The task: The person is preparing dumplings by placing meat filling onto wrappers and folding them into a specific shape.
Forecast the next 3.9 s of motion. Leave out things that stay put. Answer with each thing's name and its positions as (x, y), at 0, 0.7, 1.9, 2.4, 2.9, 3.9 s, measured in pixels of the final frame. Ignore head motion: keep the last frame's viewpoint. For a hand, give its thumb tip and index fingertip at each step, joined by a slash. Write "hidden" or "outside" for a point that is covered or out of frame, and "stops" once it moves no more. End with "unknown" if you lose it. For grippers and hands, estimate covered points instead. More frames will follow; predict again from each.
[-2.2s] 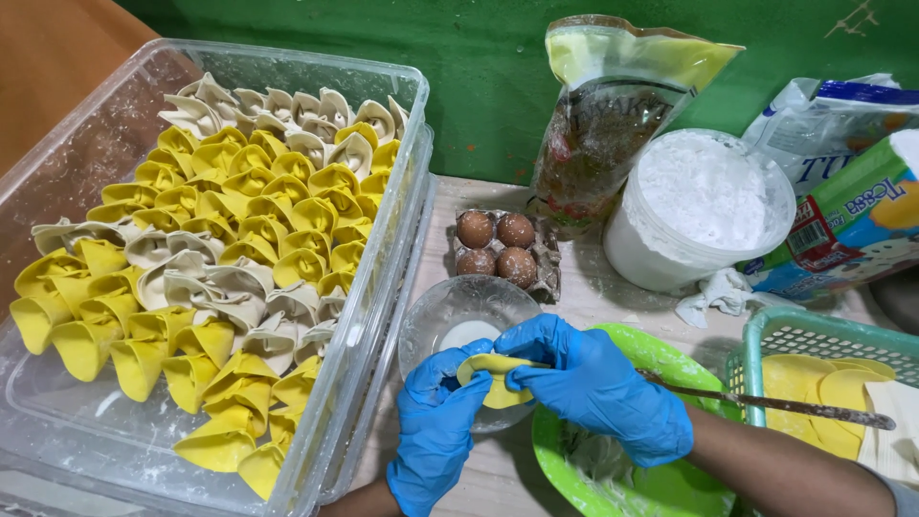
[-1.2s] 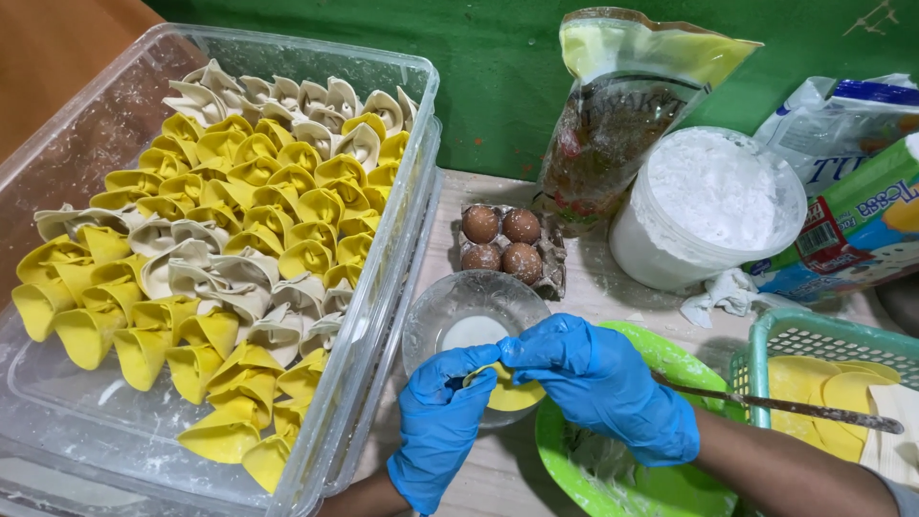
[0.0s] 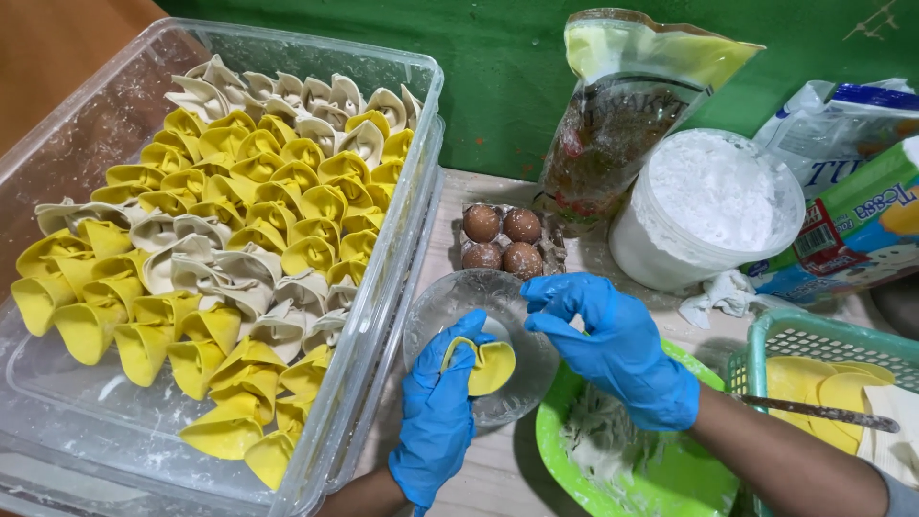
yellow folded dumpling: (484, 365) (499, 373) (490, 361) (504, 378) stops
left hand: (465, 347)/(473, 317) (489, 353)/(483, 322) (479, 352)/(471, 315) (492, 361)/(499, 333) (495, 366)/(502, 343) (511, 378)/(506, 320)
right hand: (534, 325)/(540, 326) (534, 326)/(552, 341) (503, 354)/(504, 344) (523, 370)/(503, 347) (501, 338)/(510, 359) (525, 361)/(529, 361)

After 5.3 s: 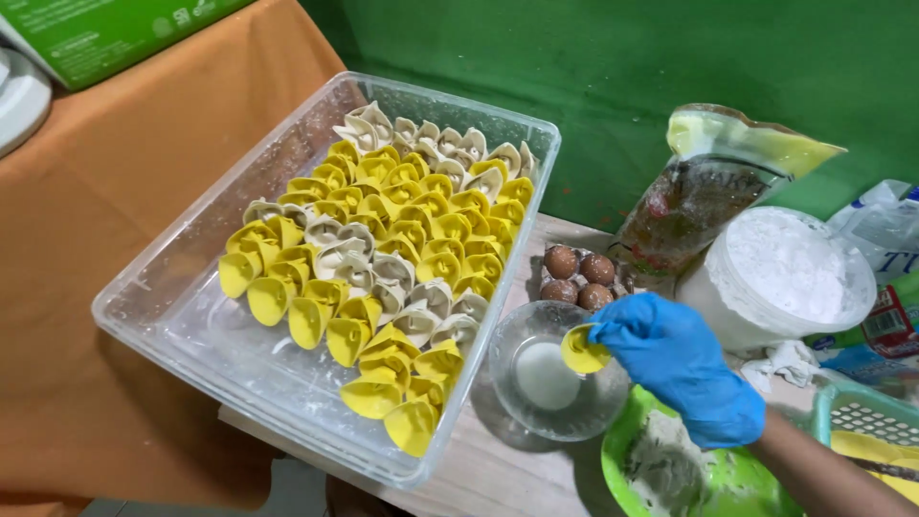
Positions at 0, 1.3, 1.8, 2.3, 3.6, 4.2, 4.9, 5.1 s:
yellow folded dumpling: (583, 349) (322, 364) stops
round yellow wrapper: hidden hidden hidden (895, 460) (864, 460) outside (647, 447) (629, 467)
long metal spoon: (876, 467) (876, 467) (876, 467) (876, 467) (876, 467) (876, 467) (793, 461) (853, 492)
right hand: (594, 330)/(591, 326) (515, 366)/(516, 237) outside/(648, 407) outside (913, 466)/(895, 468) (755, 511)/(735, 499) (716, 427)/(737, 452) (767, 445)/(762, 463)

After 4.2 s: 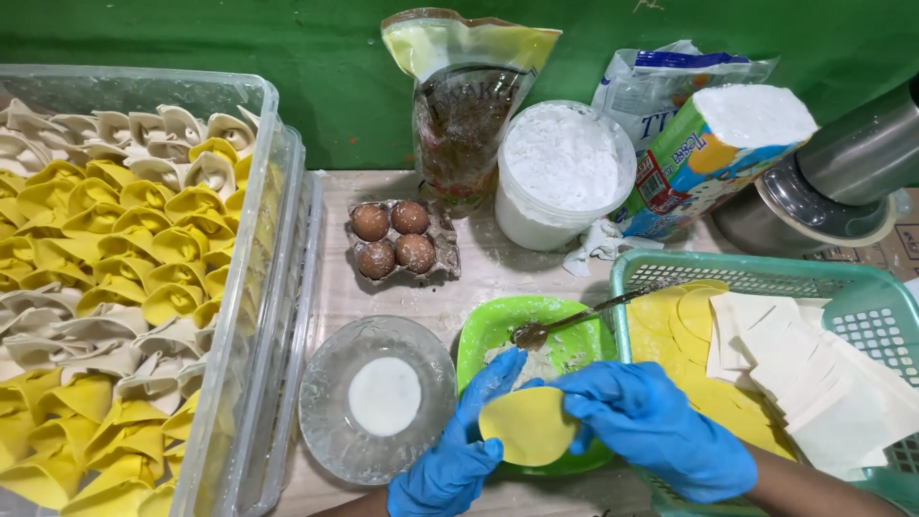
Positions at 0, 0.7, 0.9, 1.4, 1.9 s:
round yellow wrapper: (528, 425) (484, 375) (475, 399) (498, 421) (500, 433)
long metal spoon: (582, 314) (606, 334) (646, 345) (656, 345) (642, 348)
left hand: (507, 436)/(512, 367) (478, 396)/(497, 357) (471, 417)/(487, 375) (490, 431)/(499, 405) (490, 433)/(503, 398)
right hand: (574, 397)/(560, 392) (555, 322)/(575, 336) (591, 324)/(590, 341) (583, 368)/(588, 355) (572, 363)/(577, 360)

